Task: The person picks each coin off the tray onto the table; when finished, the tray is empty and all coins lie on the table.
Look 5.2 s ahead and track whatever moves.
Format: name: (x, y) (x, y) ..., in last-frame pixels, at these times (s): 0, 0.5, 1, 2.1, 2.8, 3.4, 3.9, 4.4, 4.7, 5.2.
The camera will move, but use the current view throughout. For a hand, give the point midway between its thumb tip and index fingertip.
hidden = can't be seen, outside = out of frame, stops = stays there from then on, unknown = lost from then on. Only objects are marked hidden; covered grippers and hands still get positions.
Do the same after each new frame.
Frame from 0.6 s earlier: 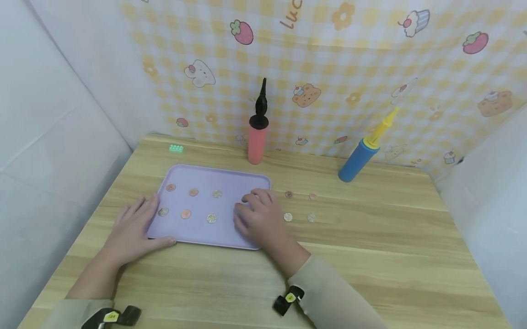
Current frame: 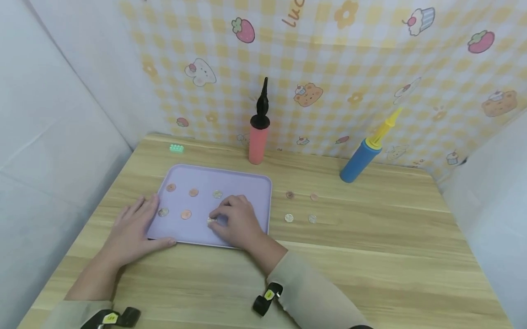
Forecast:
silver coin: (212, 220) (214, 223) (212, 226) (213, 224) (227, 217) (247, 215) (273, 211) (304, 205) (316, 200) (338, 197)
right hand: (205, 223) (208, 226) (203, 231) (206, 226) (219, 218) (240, 216) (265, 212) (297, 206) (311, 201) (333, 198)

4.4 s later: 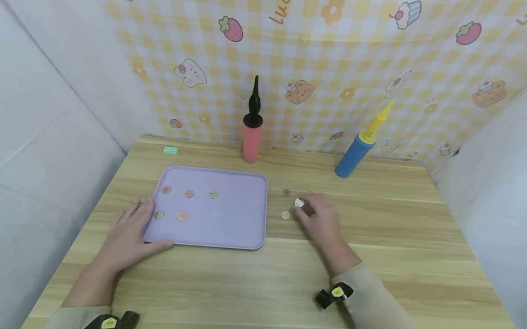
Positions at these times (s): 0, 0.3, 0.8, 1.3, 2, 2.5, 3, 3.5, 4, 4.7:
silver coin: (299, 203) (312, 197) (333, 193) stops
right hand: (292, 204) (306, 198) (329, 194) (331, 195) (331, 194) (318, 188) (278, 188) (241, 196) (210, 205) (211, 204)

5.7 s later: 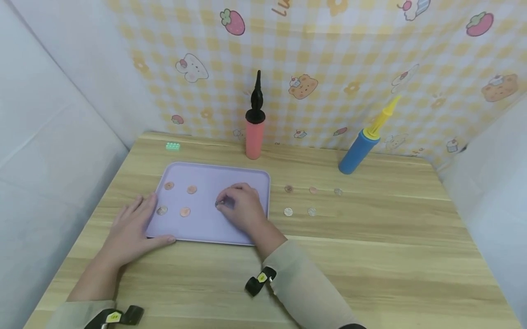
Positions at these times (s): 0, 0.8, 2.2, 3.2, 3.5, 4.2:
silver coin: (219, 203) (220, 199) (229, 197) (268, 195) (286, 192) (335, 190)
right hand: (214, 205) (214, 199) (221, 199) (261, 195) (280, 193) (331, 191)

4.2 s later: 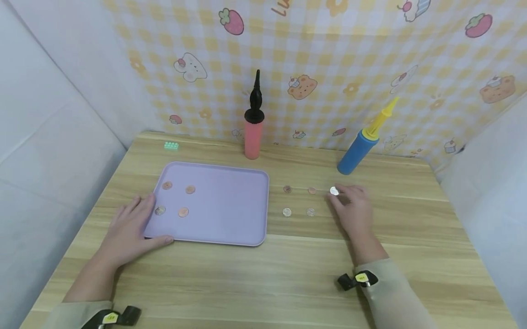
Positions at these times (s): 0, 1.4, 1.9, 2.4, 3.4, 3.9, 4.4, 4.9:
silver coin: (334, 191) (357, 191) stops
right hand: (330, 191) (356, 193) (356, 193) (340, 186) (226, 200) (194, 213) (174, 213) (175, 215)

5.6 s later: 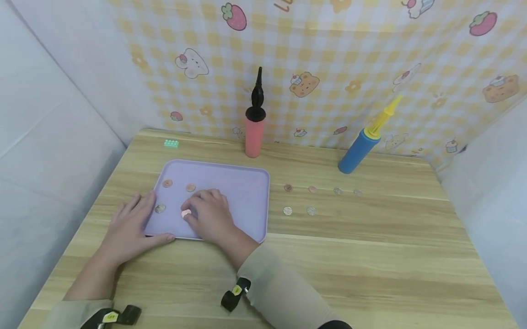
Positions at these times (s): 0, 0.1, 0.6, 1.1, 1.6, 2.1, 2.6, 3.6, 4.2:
copper coin: (186, 213) (186, 213) (186, 210) (188, 209) (188, 218) (203, 219) (222, 216) (282, 215) (322, 211)
right hand: (178, 215) (176, 215) (177, 211) (179, 208) (179, 220) (196, 221) (214, 217) (274, 217) (317, 215)

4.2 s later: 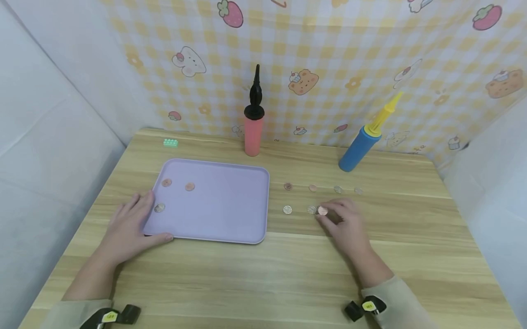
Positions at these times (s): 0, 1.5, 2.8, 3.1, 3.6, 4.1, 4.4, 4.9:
copper coin: (322, 210) (337, 212) hidden (339, 213) stops
right hand: (317, 214) (335, 213) (318, 204) (294, 206) (255, 205) (231, 197) (208, 198) (178, 196)

